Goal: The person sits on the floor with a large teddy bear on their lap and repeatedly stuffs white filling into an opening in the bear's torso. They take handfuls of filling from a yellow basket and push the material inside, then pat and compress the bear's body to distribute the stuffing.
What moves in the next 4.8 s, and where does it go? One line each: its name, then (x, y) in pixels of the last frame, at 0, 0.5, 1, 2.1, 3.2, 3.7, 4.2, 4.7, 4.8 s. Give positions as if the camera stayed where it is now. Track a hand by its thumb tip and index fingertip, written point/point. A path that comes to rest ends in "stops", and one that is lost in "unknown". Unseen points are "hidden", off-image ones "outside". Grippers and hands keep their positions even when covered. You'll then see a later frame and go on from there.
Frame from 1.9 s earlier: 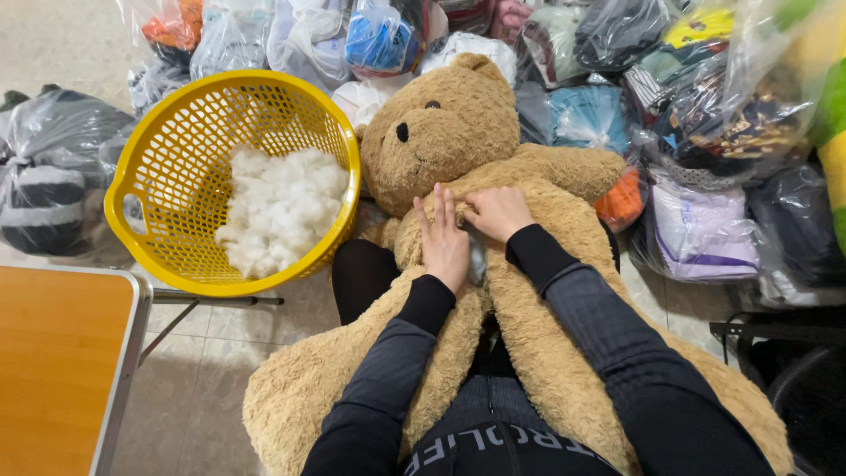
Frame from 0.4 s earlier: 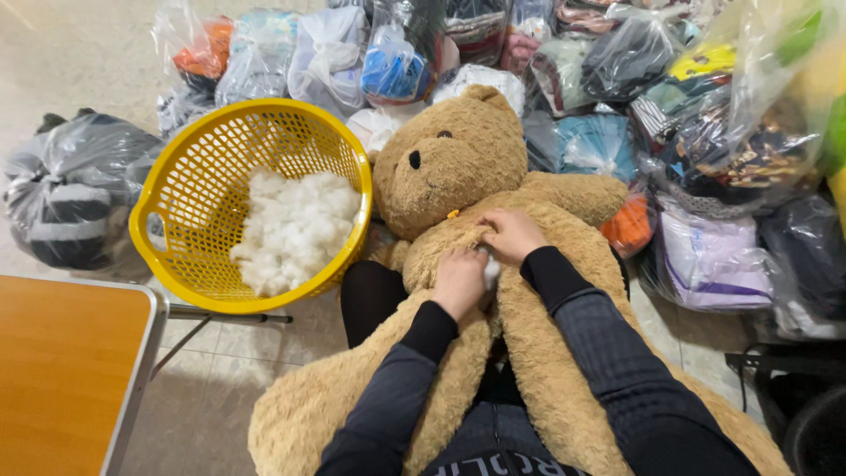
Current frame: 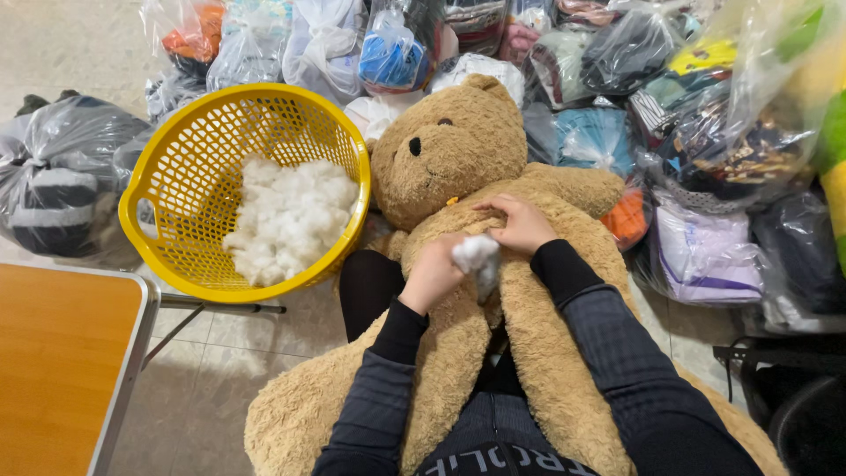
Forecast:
clump of white stuffing: (477, 255) (453, 236) (467, 243) hidden hidden hidden hidden hidden hidden
left hand: (466, 255)/(471, 241) (443, 244)/(437, 226) (496, 256)/(480, 215) (404, 217)/(374, 196) (481, 251)/(482, 239) (494, 261)/(488, 255) (478, 259)/(476, 252) (474, 279)/(472, 260) (475, 269)/(473, 264)
right hand: (487, 233)/(479, 212) (474, 252)/(473, 243) (475, 245)/(473, 242) (488, 256)/(481, 213) (490, 220)/(496, 229) (498, 209)/(500, 217) (483, 216)/(493, 218) (484, 211)/(485, 205) (483, 212)/(484, 205)

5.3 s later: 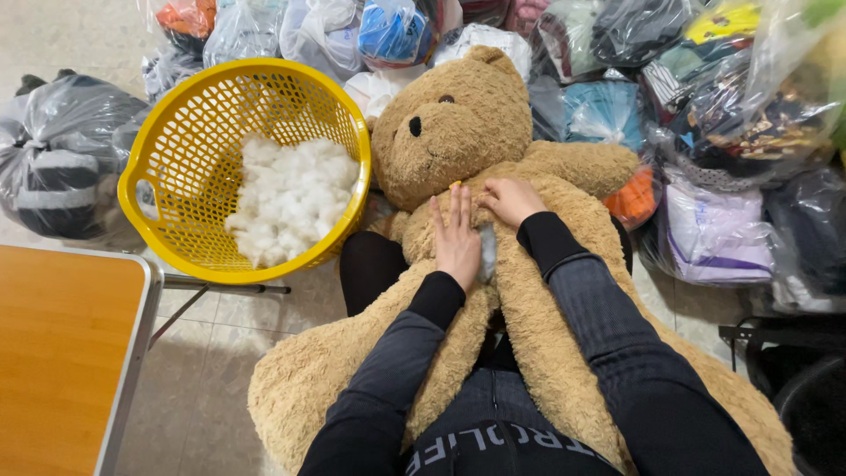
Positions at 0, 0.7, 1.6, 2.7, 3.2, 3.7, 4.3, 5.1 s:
small tuft of white stuffing: hidden (460, 212) (409, 199) hidden hidden hidden hidden hidden
left hand: (466, 251)/(460, 246) (451, 222)/(460, 202) (419, 195)/(418, 193) (484, 258)/(442, 197) (442, 242)/(446, 221) (441, 244)/(448, 224) (433, 225)/(432, 207) (437, 223)/(436, 211)
right hand: (481, 199)/(488, 192) (480, 202)/(484, 190) (480, 212)/(479, 194) (484, 209)/(482, 193) (471, 227)/(469, 217) (472, 252)/(465, 246) (473, 252)/(444, 226) (483, 250)/(461, 245)

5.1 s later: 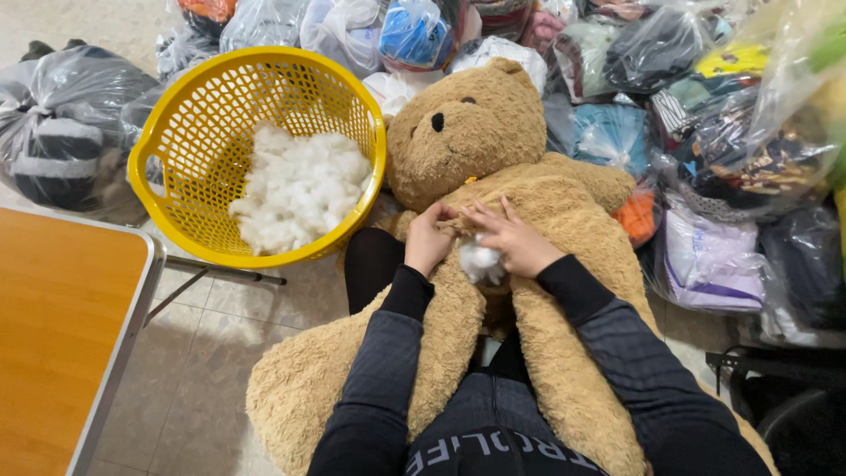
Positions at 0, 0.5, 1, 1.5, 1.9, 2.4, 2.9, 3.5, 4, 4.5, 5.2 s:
clump of white stuffing: (481, 260) (503, 221) (504, 213) (514, 209) (518, 207) (526, 201) (508, 200) (505, 207) (466, 201) (470, 202) (497, 214)
left hand: (451, 227)/(450, 215) (473, 234)/(459, 202) (501, 252)/(481, 223) (492, 240)/(486, 231) (491, 225)/(479, 222) (504, 237)/(501, 220) (478, 223)/(485, 211) (502, 229)/(491, 184) (451, 198)/(444, 183) (456, 199)/(450, 187) (484, 230)/(483, 210)
right hand: (496, 258)/(474, 251) (508, 217)/(497, 206) (504, 208)/(499, 201) (507, 203)/(506, 195) (525, 188)/(514, 190) (533, 182)/(523, 187) (515, 195)/(508, 190) (501, 210)/(509, 170) (480, 258)/(482, 231) (497, 223)/(493, 221) (505, 215)/(507, 201)

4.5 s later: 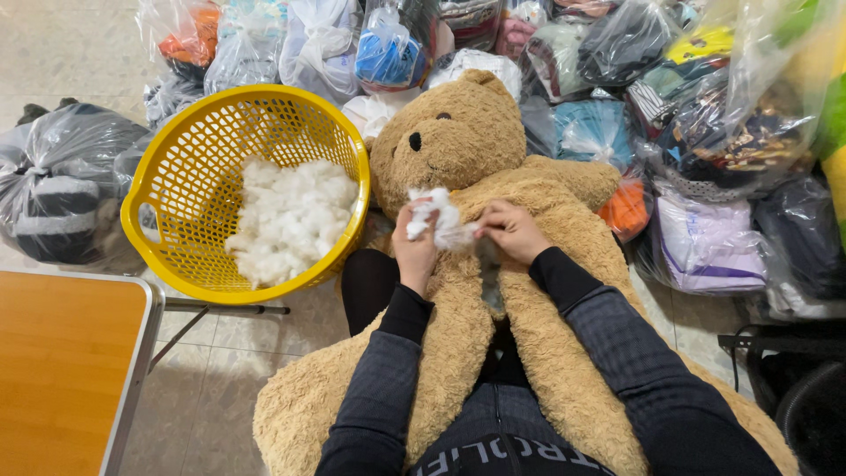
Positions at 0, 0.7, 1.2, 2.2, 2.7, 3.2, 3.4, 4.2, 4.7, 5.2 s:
clump of white stuffing: (440, 219) (466, 229) (475, 226) (493, 239) (439, 219) (253, 255) (253, 255) hidden hidden hidden
left hand: (437, 214)/(430, 204) (468, 242)/(465, 222) (462, 237)/(464, 219) (476, 252)/(481, 243) (423, 224)/(431, 215) (323, 217)/(267, 254) (365, 212)/(304, 212) (461, 239)/(454, 236) (455, 232)/(450, 224) (463, 233)/(459, 221)
right hand: (481, 233)/(477, 232) (486, 225)/(486, 212) (488, 202)/(493, 200) (491, 201)/(489, 206) (484, 207)/(487, 206) (481, 213)/(485, 212) (480, 212)/(484, 211) (475, 221)/(482, 214) (476, 223)/(487, 211) (518, 233)/(504, 213)

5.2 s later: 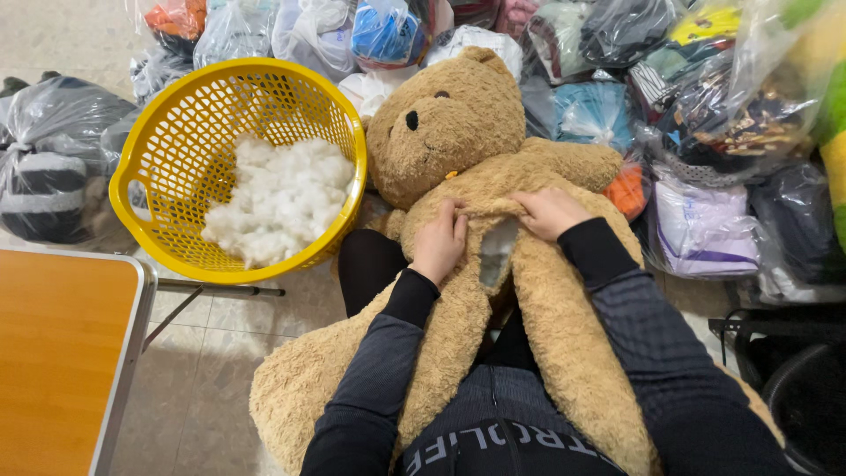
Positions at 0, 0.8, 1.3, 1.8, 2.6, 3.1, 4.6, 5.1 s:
clump of white stuffing: hidden hidden hidden (497, 244) (481, 229) (488, 240) (491, 215) (503, 213)
left hand: (464, 216)/(460, 204) (486, 233)/(486, 223) (486, 240)/(482, 243) (489, 252)/(480, 251) (443, 214)/(454, 189) (480, 249)/(486, 235) (462, 225)/(461, 204) (486, 244)/(492, 220)
right hand: (520, 217)/(507, 197) (509, 207)/(508, 189) (513, 210)/(503, 189) (506, 209)/(506, 194) (503, 213)/(503, 182) (497, 218)/(492, 176) (511, 201)/(492, 188) (517, 195)/(500, 186)

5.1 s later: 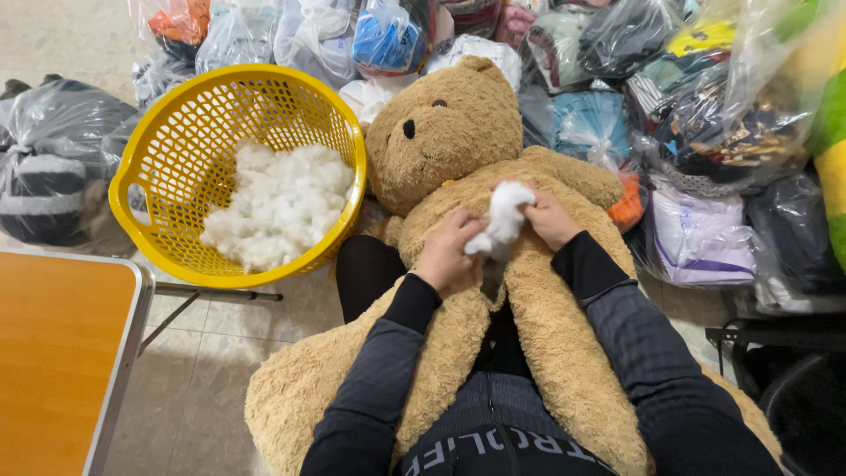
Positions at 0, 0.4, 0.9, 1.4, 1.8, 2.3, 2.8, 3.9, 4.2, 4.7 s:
clump of white stuffing: (501, 218) (494, 198) (482, 217) (465, 208) (396, 196) (254, 174) stops
left hand: (484, 248)/(490, 225) (452, 216)/(451, 205) (484, 233)/(461, 193) (472, 227)/(453, 191) (400, 200)/(386, 181) (310, 206)/(277, 230) (467, 231)/(464, 226) (486, 259)/(490, 246) (484, 262)/(482, 263) (494, 260)/(504, 222)
right hand: (514, 200)/(498, 191) (526, 187)/(513, 176) (503, 213)/(496, 197) (498, 217)/(493, 204) (497, 219)/(484, 213) (486, 224)/(482, 218) (488, 214)/(501, 191) (514, 189)/(508, 186) (505, 186)/(512, 185) (508, 202)/(511, 190)

